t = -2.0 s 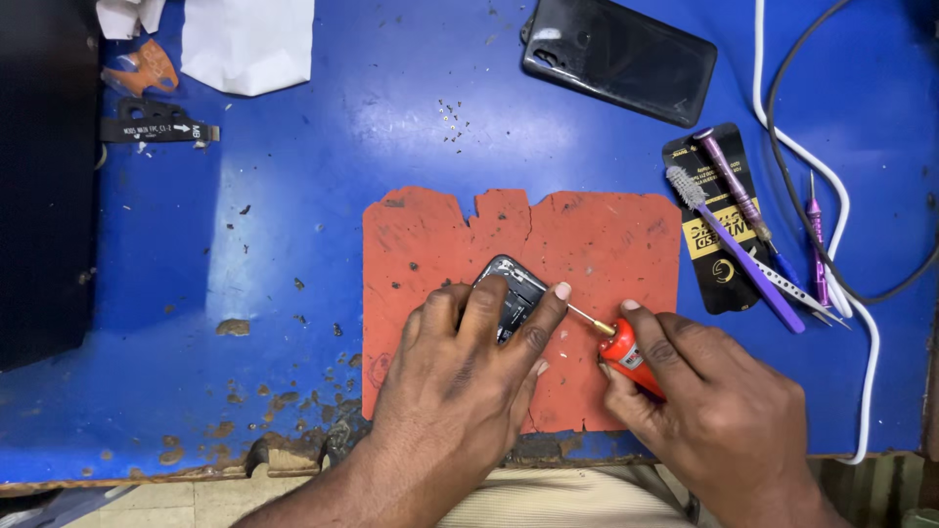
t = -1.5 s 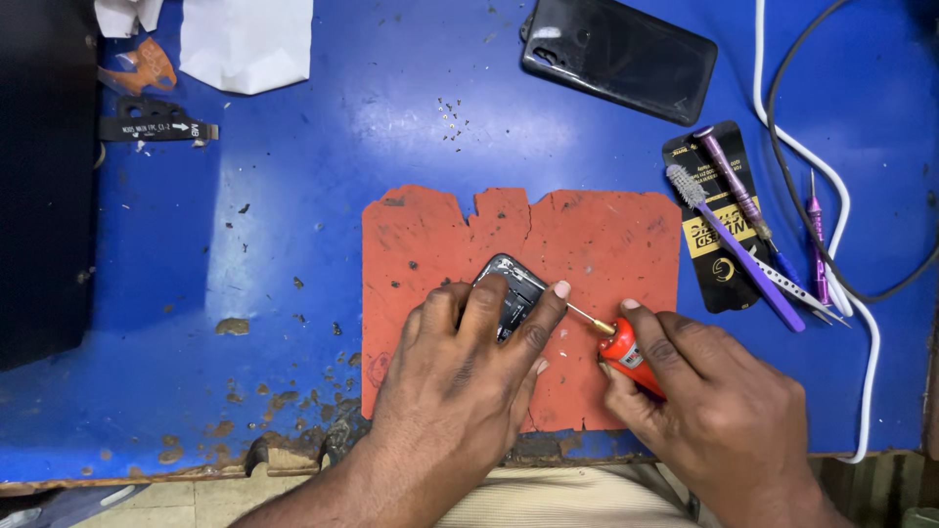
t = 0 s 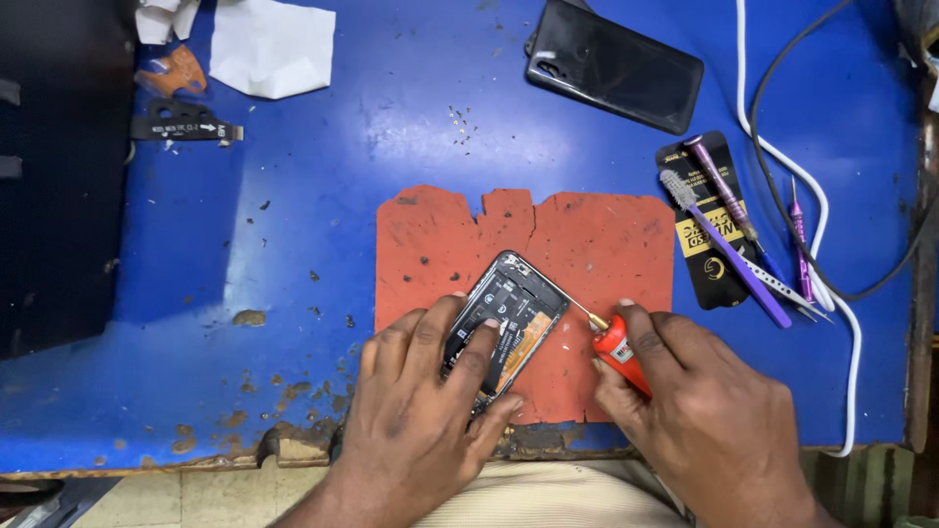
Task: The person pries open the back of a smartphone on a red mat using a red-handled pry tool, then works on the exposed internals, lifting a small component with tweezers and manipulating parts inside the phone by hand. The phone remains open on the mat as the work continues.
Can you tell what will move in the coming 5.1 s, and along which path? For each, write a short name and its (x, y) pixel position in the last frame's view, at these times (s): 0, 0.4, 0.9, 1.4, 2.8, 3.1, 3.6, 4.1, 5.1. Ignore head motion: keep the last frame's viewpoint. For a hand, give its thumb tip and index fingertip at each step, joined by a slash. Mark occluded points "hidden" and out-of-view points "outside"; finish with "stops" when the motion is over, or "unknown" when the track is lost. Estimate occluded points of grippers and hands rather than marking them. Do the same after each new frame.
red-handled rotary pry tool: (624, 356) (692, 350) (662, 376) (669, 397) (715, 363) (694, 381) (695, 390) (696, 387) (692, 397)
opened smartphone with exposed internals: (489, 343) (489, 343) (489, 343) (489, 343) (489, 343) (489, 343) (473, 322) stops
long snap-off blade strip: hidden hidden (655, 361) (653, 365) (446, 255) stops
left hand: (511, 407)/(485, 330) (505, 398)/(485, 319) (621, 367)/(624, 334) (606, 368)/(623, 327) (399, 264)/(395, 243) (476, 419)/(426, 333) (498, 420)/(450, 361) (502, 416)/(452, 365) (500, 420)/(444, 371)
right hand: (604, 376)/(628, 312) (658, 363)/(685, 301) (689, 365)/(638, 299) (715, 374)/(639, 314) (685, 384)/(688, 310) (669, 397)/(689, 331) (672, 400)/(694, 341) (673, 403)/(692, 336) (669, 412)/(690, 347)

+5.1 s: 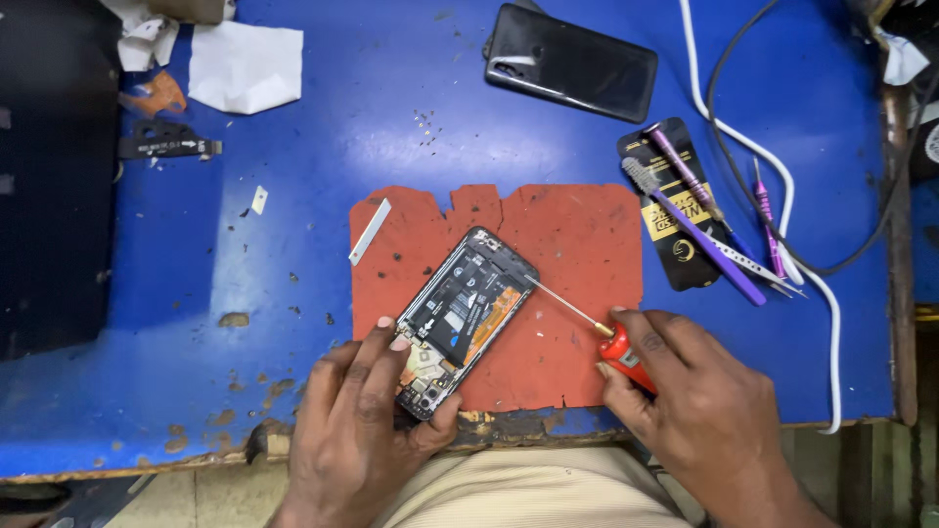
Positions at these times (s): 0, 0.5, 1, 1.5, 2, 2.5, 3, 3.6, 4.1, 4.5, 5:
right hand: (610, 376)/(623, 314) (615, 372)/(628, 311) (615, 370)/(628, 312) (617, 375)/(629, 313) (594, 371)/(618, 305) (589, 362)/(612, 302) (605, 370)/(627, 306) (609, 381)/(629, 312) (593, 366)/(614, 299) (592, 364)/(610, 300) (608, 385)/(632, 314)

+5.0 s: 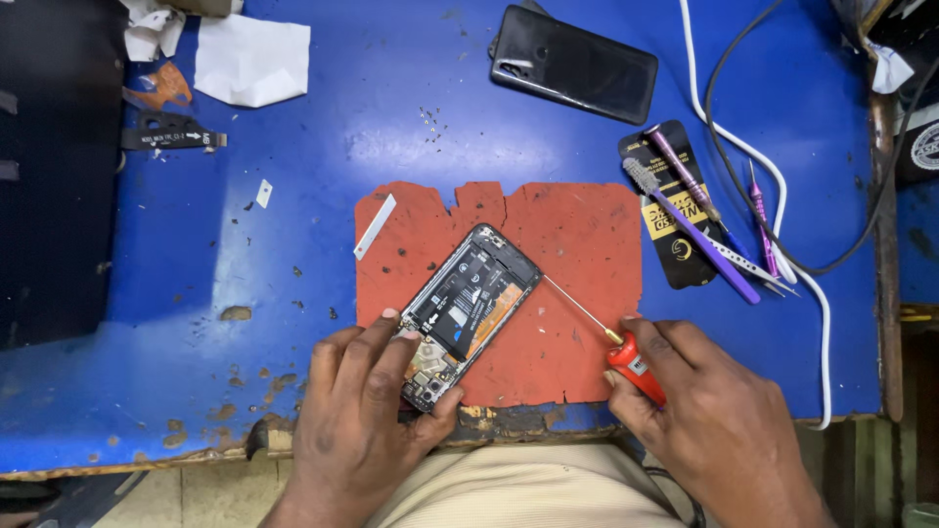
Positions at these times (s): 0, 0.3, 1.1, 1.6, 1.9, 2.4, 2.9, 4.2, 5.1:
red-handled rotary pry tool: (635, 368) (643, 375) (677, 349) (646, 355) (635, 359) (635, 362) (623, 368) (633, 360) (623, 362)
left hand: (456, 389)/(407, 330) (453, 388)/(406, 329) (427, 373)/(421, 279) (429, 374)/(424, 280) (424, 376)/(427, 282) (403, 373)/(425, 281) (405, 373)/(427, 282) stops
right hand: (605, 381)/(629, 312) (622, 389)/(637, 325) (680, 371)/(654, 319) (643, 378)/(625, 331) (632, 382)/(614, 333) (632, 383)/(618, 333) (618, 388)/(604, 335) (627, 379)/(619, 330) (620, 383)/(609, 331)

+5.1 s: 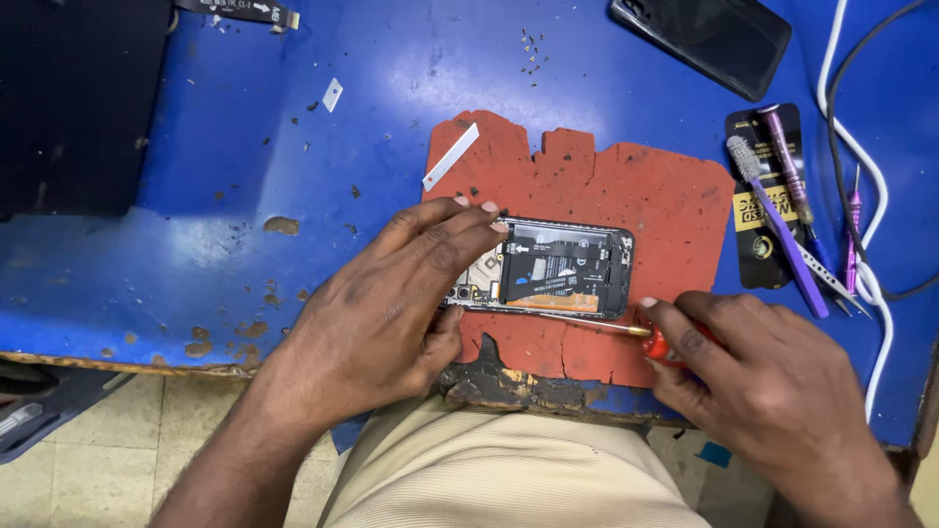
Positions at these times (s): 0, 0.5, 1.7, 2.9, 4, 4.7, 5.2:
red-handled rotary pry tool: (668, 345) (682, 345) (623, 346) (595, 356) (597, 450) (725, 370) (721, 330)
left hand: (445, 317)/(495, 226) (447, 317)/(495, 226) (433, 326)/(492, 223) (423, 328)/(485, 221) (447, 387)/(435, 384) (351, 255)/(326, 212) (510, 319)/(514, 215)
right hand: (657, 366)/(661, 311) (671, 370)/(676, 314) (611, 369)/(618, 306) (583, 379)/(592, 309) (601, 493)/(552, 406) (687, 388)/(713, 320) (689, 352)/(711, 285)

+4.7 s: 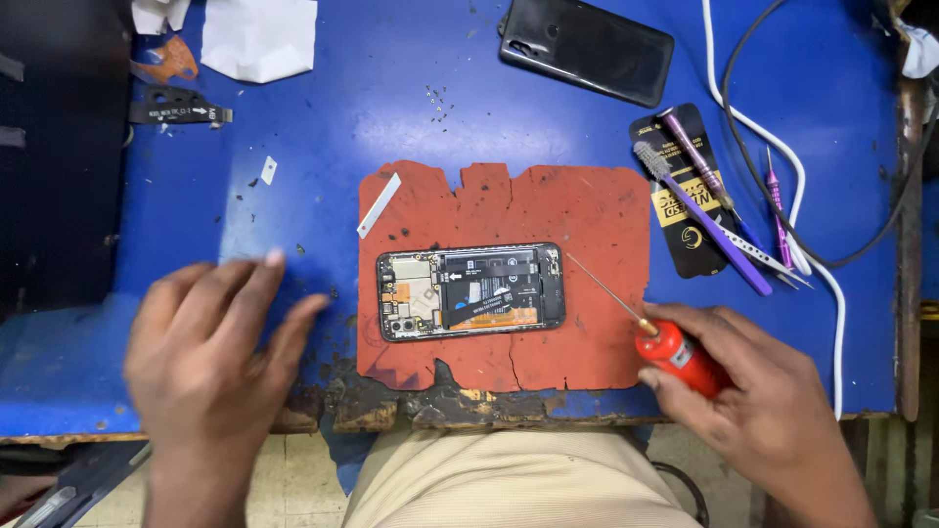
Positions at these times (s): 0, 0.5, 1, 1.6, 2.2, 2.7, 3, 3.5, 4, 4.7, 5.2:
red-handled rotary pry tool: (681, 358) (672, 320) (671, 319) (665, 312) (666, 316) (665, 317) (667, 316) (668, 301) (639, 284) (559, 276) (536, 225)
left hand: (308, 303)/(277, 268) (465, 340)/(446, 244) (461, 341)/(448, 247) (516, 350)/(536, 278) (544, 349)/(569, 268) (543, 346)/(567, 268) (561, 340)/(563, 270) (560, 340)/(561, 262) (384, 331)/(375, 298) (415, 346)/(374, 245) (411, 345)/(379, 256)
right hand: (649, 381)/(662, 311) (648, 346)/(652, 278) (658, 350)/(659, 277) (653, 342)/(652, 272) (654, 345)/(652, 277) (657, 346)/(651, 275) (656, 345)/(650, 273) (661, 328)/(657, 262) (639, 318)/(624, 244) (564, 310)/(538, 235) (547, 244)/(515, 190)

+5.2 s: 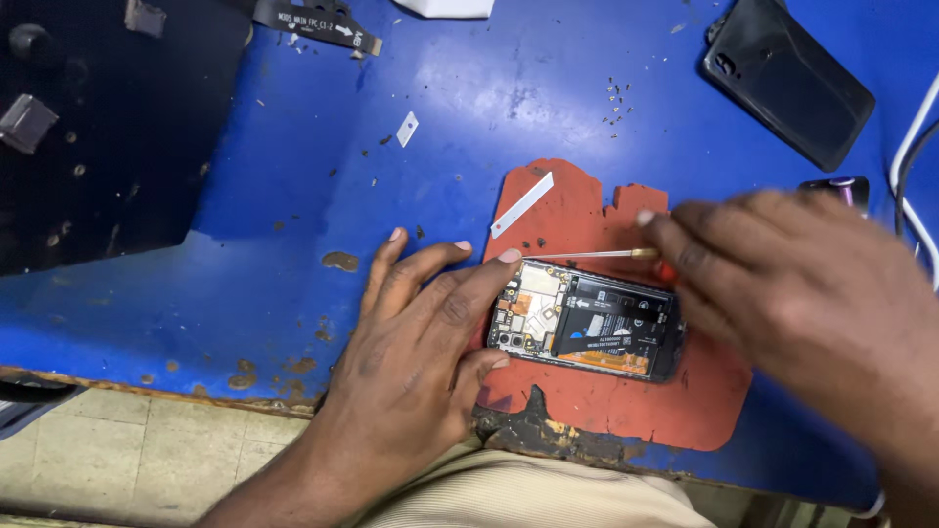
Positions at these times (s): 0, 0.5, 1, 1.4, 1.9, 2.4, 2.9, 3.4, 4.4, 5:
red-handled rotary pry tool: (678, 267) (686, 124) (716, 173) (763, 329) (758, 347) (817, 362) (906, 372) stops
opened smartphone with exposed internals: (582, 320) (587, 320) (587, 319) (589, 319) (583, 312) (584, 312) (594, 312) (585, 289) (579, 308) (575, 320)
perforated silver tweezers: (869, 350) (869, 350) (869, 350) (869, 350) (869, 350) (869, 350) (869, 350) (869, 350) hidden (865, 412)
left hand: (499, 357)/(506, 261) (496, 355)/(505, 253) (495, 354)/(503, 257) (493, 305)/(511, 244) (462, 297)/(484, 279) (559, 369)/(584, 286) (578, 362)/(619, 297) (599, 354)/(649, 268) (600, 340)/(675, 273) (632, 369)/(670, 285)
right hand: (676, 288)/(663, 221) (670, 186)/(601, 140) (731, 200)/(675, 135) (733, 339)/(750, 258) (711, 345)/(747, 268) (739, 345)/(815, 292) outside (915, 384)/(937, 341) outside (752, 358)/(788, 360)

